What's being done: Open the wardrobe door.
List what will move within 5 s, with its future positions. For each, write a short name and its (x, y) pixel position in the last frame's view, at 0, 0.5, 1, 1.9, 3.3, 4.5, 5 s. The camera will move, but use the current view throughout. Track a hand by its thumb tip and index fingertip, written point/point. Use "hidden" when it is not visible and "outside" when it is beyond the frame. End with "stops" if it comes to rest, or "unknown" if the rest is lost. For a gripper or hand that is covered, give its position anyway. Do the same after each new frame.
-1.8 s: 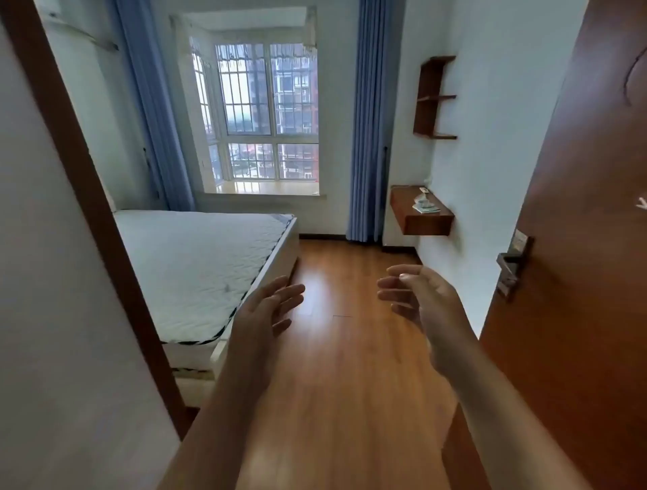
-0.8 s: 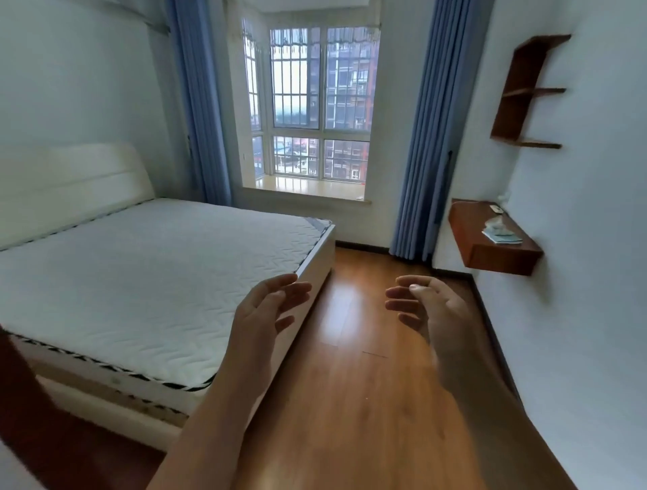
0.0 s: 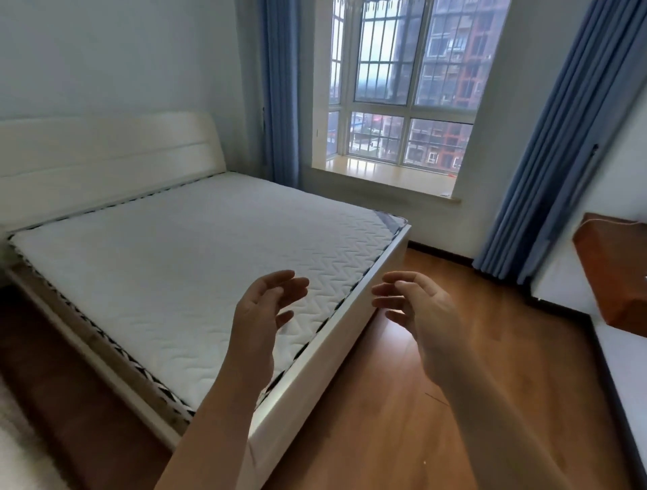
left hand: (275, 290)/(295, 273) (214, 246)/(229, 230) (68, 253)/(87, 234) outside outside outside unknown
right hand: (395, 283)/(379, 278) (296, 211)/(285, 208) (164, 209)/(148, 207) (35, 201)/(11, 198) outside outside unknown

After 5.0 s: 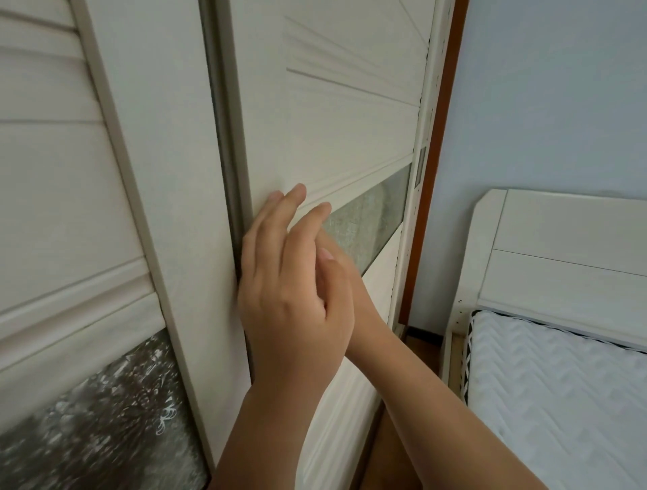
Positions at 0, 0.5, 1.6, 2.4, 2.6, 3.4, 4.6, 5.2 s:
white sliding wardrobe door: (351, 210) (361, 205) (382, 190) (398, 177) (400, 176) (407, 176) (418, 163) (421, 159)

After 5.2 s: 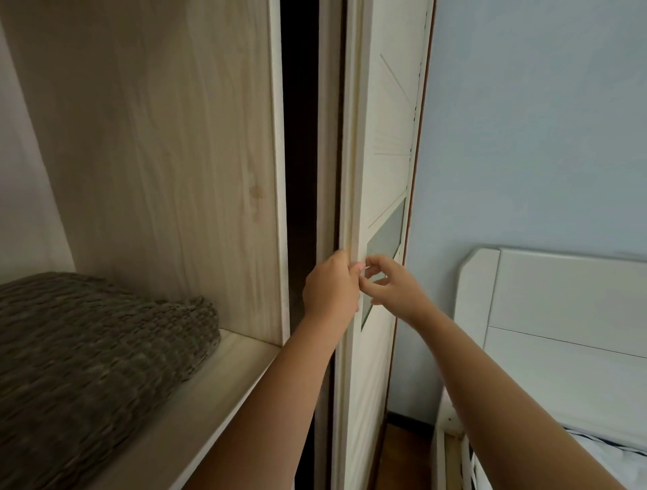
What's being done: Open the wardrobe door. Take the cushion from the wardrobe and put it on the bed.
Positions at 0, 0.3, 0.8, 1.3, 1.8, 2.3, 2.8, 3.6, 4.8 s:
white sliding wardrobe door: (381, 242) (384, 237) (384, 244) (390, 261) stops
left hand: (359, 257)/(350, 271) (364, 250)/(357, 264) (357, 259)/(356, 275) (239, 292)/(237, 288) (8, 376)/outside outside (7, 412)/outside (233, 414)/(207, 350) unknown
right hand: (349, 273)/(358, 259) (355, 266)/(363, 254) (354, 270)/(366, 252) (255, 261)/(253, 242) (64, 335)/(88, 305) (66, 361)/(152, 323) (111, 375)/(171, 353) (325, 367)/(339, 380) unknown

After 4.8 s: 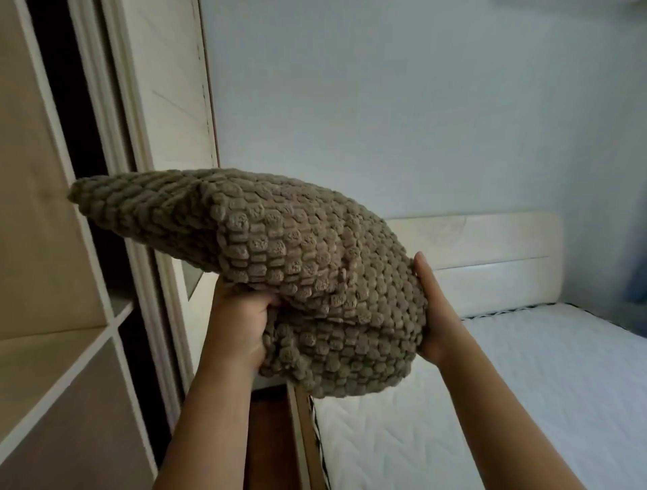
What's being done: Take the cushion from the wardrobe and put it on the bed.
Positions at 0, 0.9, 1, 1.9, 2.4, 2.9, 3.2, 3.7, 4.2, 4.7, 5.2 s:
left hand: (282, 287)/(288, 256) (282, 304)/(280, 294) (283, 294)/(282, 282) (318, 265)/(316, 267) (333, 272)/(330, 269) (339, 303)/(338, 302) (343, 321)/(339, 326) (341, 332)/(334, 329) (346, 338)/(335, 335) (347, 347)/(340, 339) (347, 349)/(337, 342)
right hand: (416, 255)/(368, 264) (376, 311)/(370, 293) (364, 301)/(364, 287) (372, 277)/(377, 266) (374, 275)/(377, 270) (379, 300)/(377, 298) (374, 317)/(382, 312) (368, 332)/(379, 325) (365, 329)/(378, 327) (357, 339)/(371, 336) (362, 344)/(378, 342)

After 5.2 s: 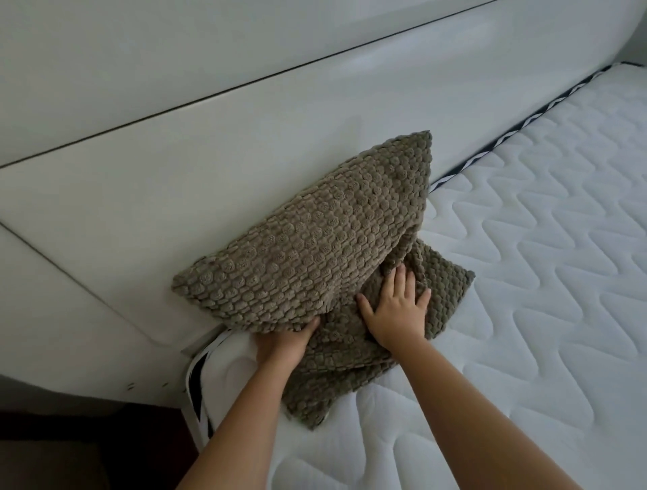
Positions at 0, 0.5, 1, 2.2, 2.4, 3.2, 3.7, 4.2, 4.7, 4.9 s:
brown woven square cushion: (332, 283) (332, 283) (332, 283) (332, 283) (332, 283) (365, 252) (521, 154) (440, 343) (424, 314) (423, 332)
left hand: (317, 314)/(277, 294) (278, 319)/(276, 311) unknown
right hand: (358, 291)/(394, 264) (486, 254)/(458, 248) unknown

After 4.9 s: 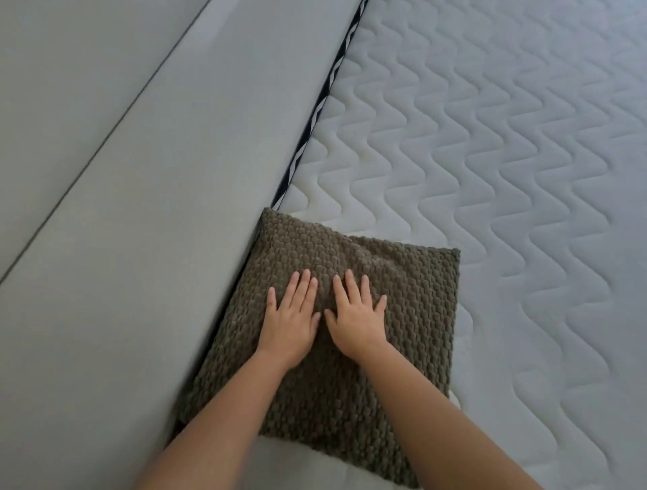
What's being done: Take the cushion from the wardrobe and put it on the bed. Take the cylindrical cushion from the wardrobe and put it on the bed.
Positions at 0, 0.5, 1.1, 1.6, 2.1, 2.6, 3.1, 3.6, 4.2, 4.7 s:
left hand: (317, 310)/(310, 276) (306, 316)/(296, 288) (316, 338)/(315, 311) (275, 346)/(272, 322) (293, 394)/(328, 393) unknown
right hand: (326, 303)/(335, 271) (378, 323)/(391, 289) (348, 343)/(352, 306) (413, 342)/(409, 313) (473, 385)/(462, 394) unknown

